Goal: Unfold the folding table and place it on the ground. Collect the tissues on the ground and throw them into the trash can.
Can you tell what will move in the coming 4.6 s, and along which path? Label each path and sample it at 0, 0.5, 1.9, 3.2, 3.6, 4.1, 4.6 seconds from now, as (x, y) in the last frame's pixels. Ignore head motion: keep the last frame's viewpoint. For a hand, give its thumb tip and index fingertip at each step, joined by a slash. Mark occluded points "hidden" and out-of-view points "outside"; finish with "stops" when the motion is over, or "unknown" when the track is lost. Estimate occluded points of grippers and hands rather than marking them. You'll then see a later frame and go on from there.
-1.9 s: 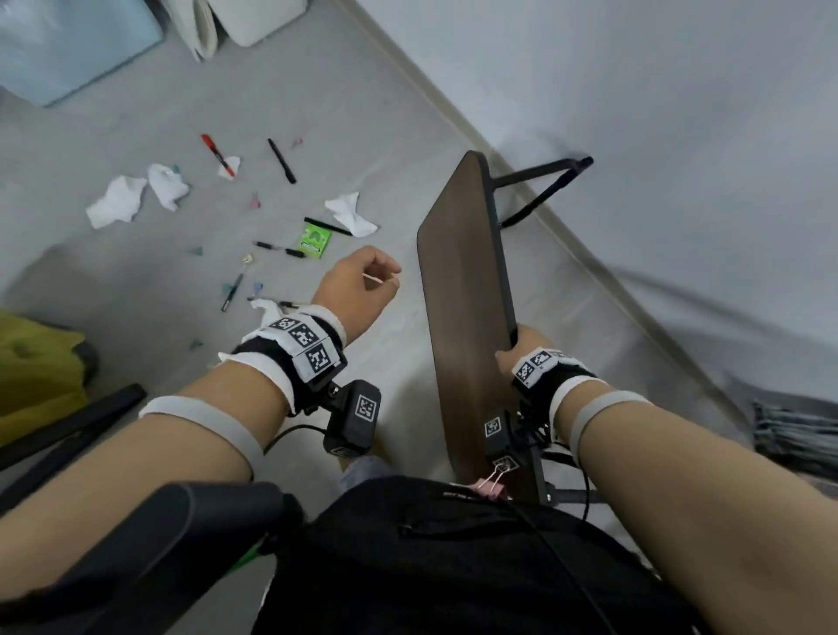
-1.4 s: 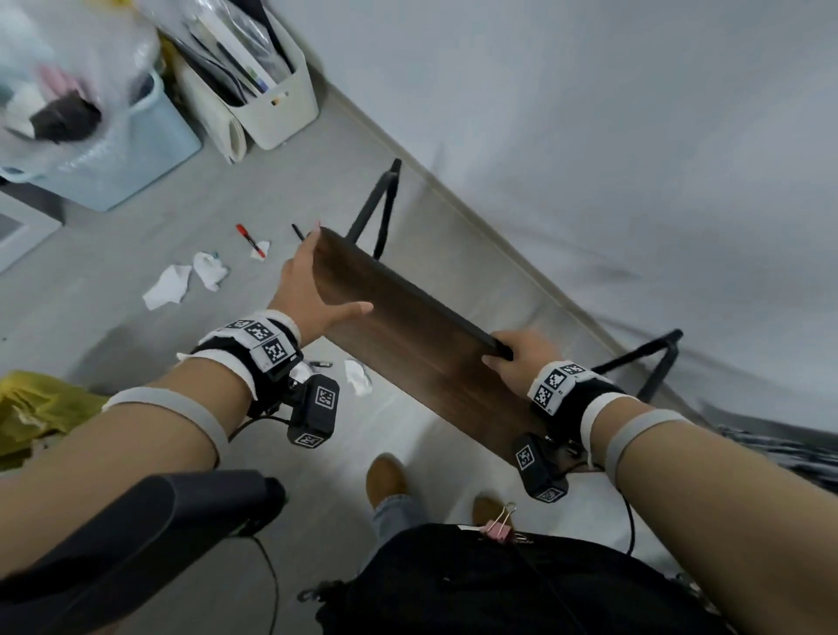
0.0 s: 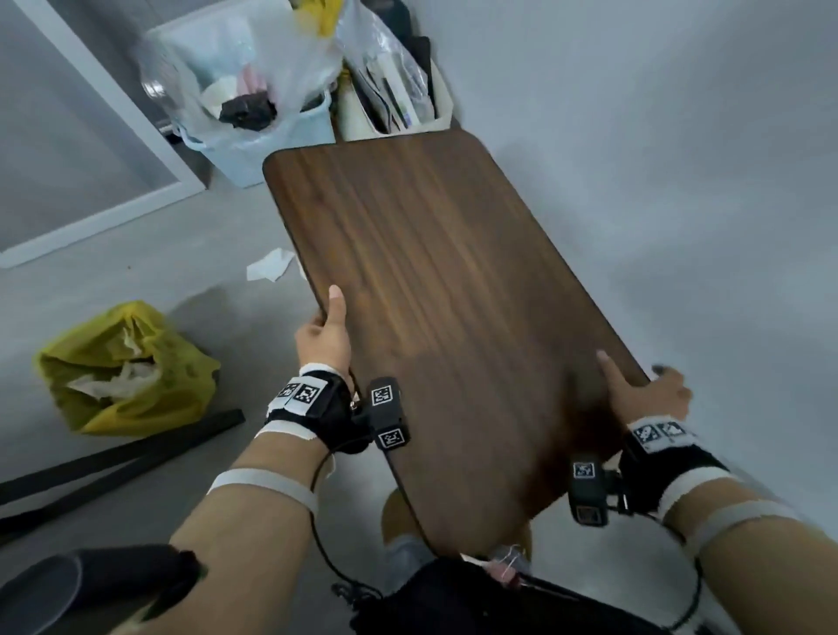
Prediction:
brown wooden folding table: (452, 327) (470, 316) (544, 322) (482, 275) stops
crumpled white tissue: (406, 400) (406, 400) (406, 400) (406, 400) (410, 400) (364, 384) (337, 355)
left hand: (336, 287)/(348, 306) (406, 309)/(409, 313) (486, 336)/(483, 339) (382, 381)/(388, 374) (408, 395)/(411, 390) (364, 363)/(357, 354) (351, 373)/(346, 363)
right hand: (595, 348)/(648, 367) (574, 385)/(566, 377) (595, 406)/(593, 411) (421, 347)/(422, 338) (422, 337)/(423, 327) (425, 329)/(433, 324) (429, 325)/(435, 320)

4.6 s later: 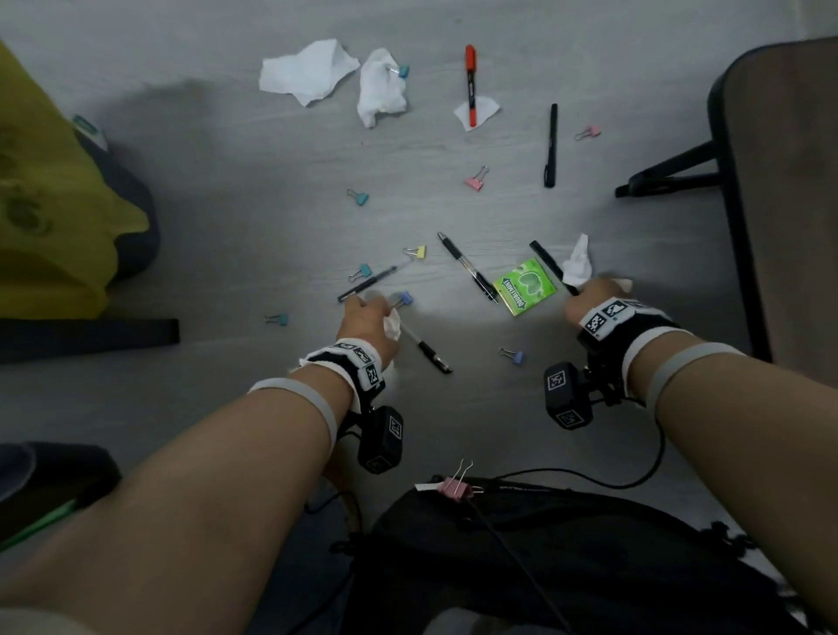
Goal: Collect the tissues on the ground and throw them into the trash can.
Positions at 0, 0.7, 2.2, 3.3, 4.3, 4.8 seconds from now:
large flat white tissue: (308, 71) (308, 71) (304, 138) outside outside outside
oblong crumpled white tissue: (381, 86) hidden (263, 142) hidden hidden hidden
twisted white tissue: (579, 263) (343, 18) hidden hidden hidden hidden
small crumpled white tissue: (392, 323) (300, 114) hidden hidden hidden hidden
crumpled white tissue: (373, 294) (287, 114) hidden outside outside outside
roll of clear tape: (89, 132) (89, 132) (89, 132) hidden (56, 132) (135, 100)
left hand: (389, 337)/(385, 313) outside/(317, 54) (224, 99)/(220, 91) outside outside outside
right hand: (576, 300)/(584, 293) (338, 49)/(339, 0) (317, 140)/(316, 133) outside (50, 145)/(38, 90) (120, 98)/(126, 92)

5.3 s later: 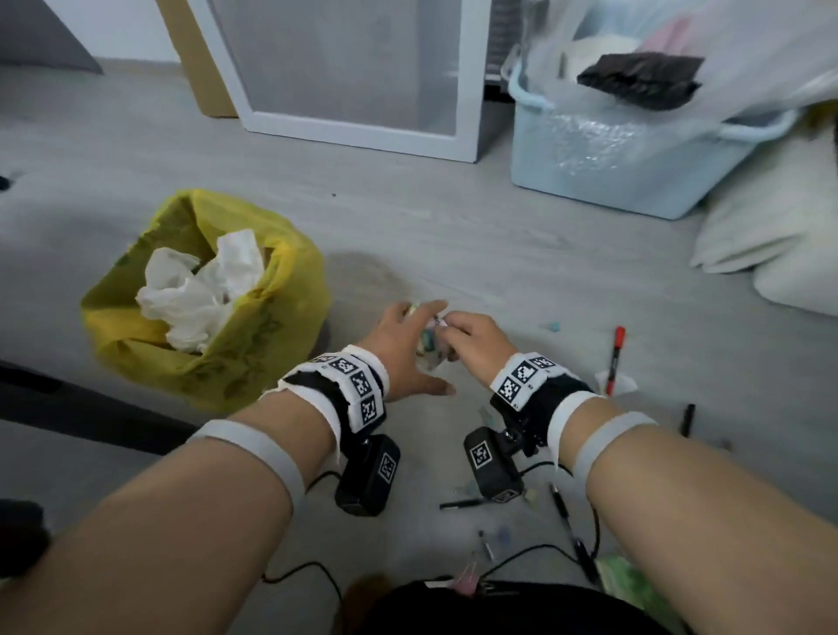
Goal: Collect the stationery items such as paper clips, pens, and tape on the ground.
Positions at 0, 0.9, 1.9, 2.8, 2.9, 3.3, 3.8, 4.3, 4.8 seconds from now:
roll of clear tape: (431, 340) (448, 561) (452, 569) stops
teal binder clip: (472, 491) (472, 491) (472, 491) (495, 484) (498, 483) (510, 479) hidden hidden hidden
teal binder clip: hidden (492, 423) (492, 423) (492, 423) (492, 423) (492, 423) (492, 422) (492, 421) (521, 417)
yellow binder clip: (529, 495) (529, 495) (529, 495) (529, 495) (529, 495) (529, 495) (529, 495) (524, 490) (550, 479)
periwinkle blue binder clip: (503, 535) (503, 535) (560, 526) (579, 519) (578, 517) (543, 478) hidden hidden hidden
left hand: (451, 386)/(438, 304) (446, 601)/(454, 533) (434, 486)/(437, 482) (475, 487)/(478, 478) (475, 483)/(478, 473) (516, 472)/(524, 476) (504, 419)/(489, 447) (486, 425)/(486, 403) (493, 428)/(487, 419)
right hand: (436, 330)/(443, 349) (553, 562)/(549, 534) (556, 536)/(550, 512) (575, 525)/(573, 512) (575, 523)/(574, 512) (537, 489)/(539, 475) (565, 496)/(556, 486) (534, 505)/(531, 485) (551, 490)/(549, 476)

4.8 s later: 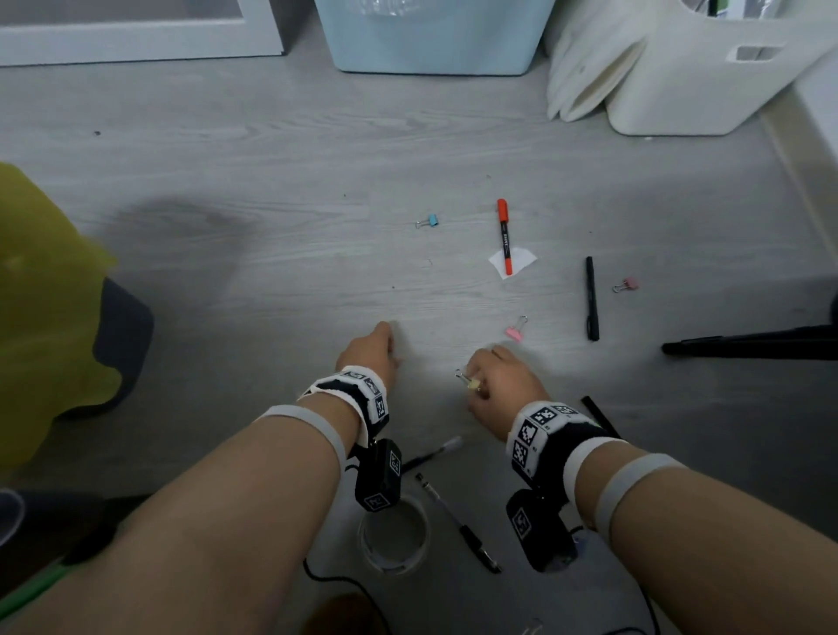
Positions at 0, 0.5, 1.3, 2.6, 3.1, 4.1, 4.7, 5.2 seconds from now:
teal binder clip: (416, 323) (452, 294) hidden hidden hidden hidden hidden hidden
light blue binder clip: (429, 221) (429, 221) (429, 221) hidden (490, 313) (421, 478) (447, 495) (462, 505)
yellow binder clip: (471, 384) (467, 301) hidden hidden (470, 322) hidden hidden hidden
left hand: (394, 354)/(385, 347) (459, 276)/(471, 288) (414, 251)/(418, 232) (483, 271)/(490, 276) (488, 301)/(500, 301) (416, 455)/(438, 487) (439, 484)/(444, 509) (480, 467)/(485, 493)
right hand: (475, 395)/(469, 380) (468, 309)/(464, 275) (526, 348)/(512, 322) (615, 322)/(612, 303) (606, 339)/(603, 340) (416, 557)/(398, 502) (580, 505)/(569, 480) (583, 573)/(578, 524)

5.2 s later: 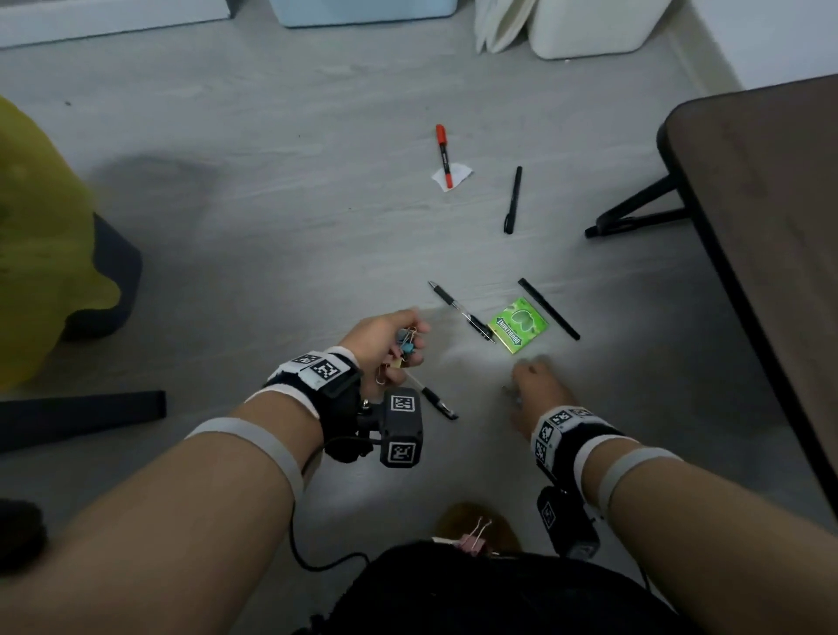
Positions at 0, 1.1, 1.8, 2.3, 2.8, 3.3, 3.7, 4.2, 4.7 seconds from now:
slim black pen: (549, 309) (549, 309) (549, 309) (549, 309) (549, 309) (549, 309) (549, 309) (525, 258) (501, 208)
clear retractable pen with black grip: (461, 310) (461, 310) (461, 310) (461, 310) (461, 310) (461, 310) (443, 295) (519, 280) (504, 217)
dark pen with clear cap: (376, 343) (376, 343) (376, 343) (376, 343) (376, 343) (386, 344) (444, 295) (519, 281) (504, 218)
clear pen with black cap: (432, 397) (432, 397) (432, 397) (407, 347) (386, 338) (389, 345) (446, 298) (520, 284) (506, 224)
roll of clear tape: hidden (370, 384) (361, 393) (361, 393) (356, 396) (347, 360) (381, 324) (405, 278) (366, 216)
light blue binder clip: (407, 346) (332, 349) hidden hidden hidden hidden hidden hidden hidden
periwinkle blue binder clip: hidden hidden hidden hidden (321, 372) (313, 359) (342, 328) (364, 289) (325, 241)
left hand: (417, 312)/(423, 331) (339, 319)/(361, 325) (319, 350)/(324, 361) (314, 351)/(319, 359) (341, 363)/(321, 378) (324, 350)/(314, 359) (356, 316)/(348, 324) (382, 274)/(376, 279) (343, 220)/(333, 223)
right hand: (521, 410)/(517, 378) (361, 407)/(367, 410) (425, 392)/(425, 372) (427, 385)/(418, 352) (398, 360)/(399, 338) (400, 341)/(392, 334) (456, 315)/(460, 293) (521, 305)/(538, 287) (507, 229)/(517, 232)

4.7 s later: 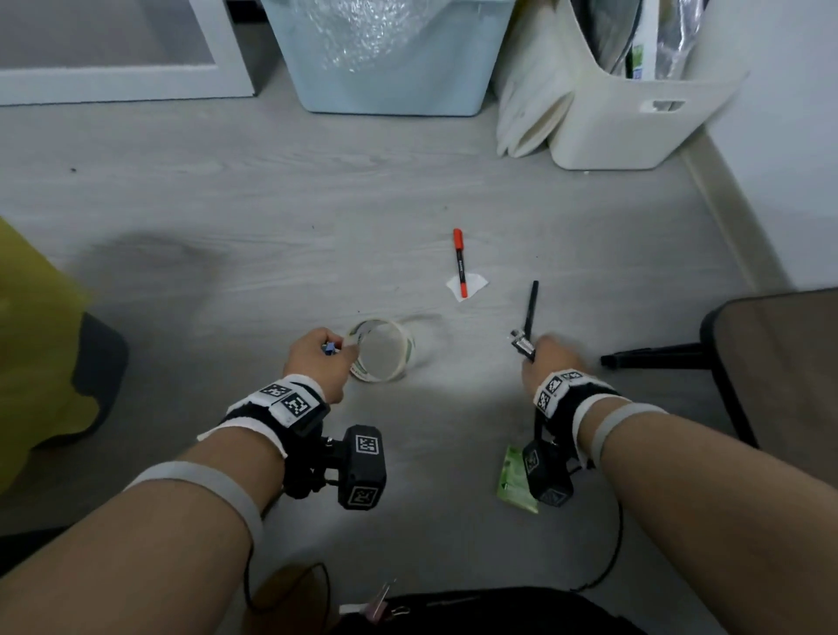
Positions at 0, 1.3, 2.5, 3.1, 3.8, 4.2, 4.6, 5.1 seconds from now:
small white tissue scrap: (466, 285) (455, 287) (364, 371) (349, 346) outside outside (101, 277) (230, 300)
red marker pen: (461, 262) (460, 261) (327, 350) (285, 366) (9, 436) (85, 407) (191, 385) (198, 407)
black capped pen: (530, 312) (472, 256) (365, 347) (363, 320) outside outside (11, 182) (273, 320)
slim black pen: (522, 344) (470, 256) (363, 346) (361, 319) outside outside outside (264, 321)
clear retractable pen with black grip: (522, 344) (469, 256) (363, 345) (361, 319) outside outside outside (263, 321)
dark pen with clear cap: (522, 344) (467, 255) (360, 344) (358, 318) outside outside outside (254, 321)
clear pen with black cap: (522, 344) (469, 256) (363, 345) (361, 319) outside outside outside (264, 321)
roll of clear tape: (380, 350) (366, 340) (341, 390) stops
periwinkle blue binder clip: (330, 347) (321, 340) (293, 378) hidden hidden hidden hidden hidden
left hand: (354, 344)/(343, 350) (344, 337)/(336, 344) (330, 369)/(319, 376) (276, 344)/(280, 362) outside (47, 372)/(45, 419) (173, 358)/(173, 390) (177, 379)/(186, 405)
right hand: (525, 360)/(535, 362) (458, 275)/(472, 275) (368, 367)/(371, 375) (354, 347)/(358, 348) outside outside outside/(31, 238) (284, 323)/(270, 321)

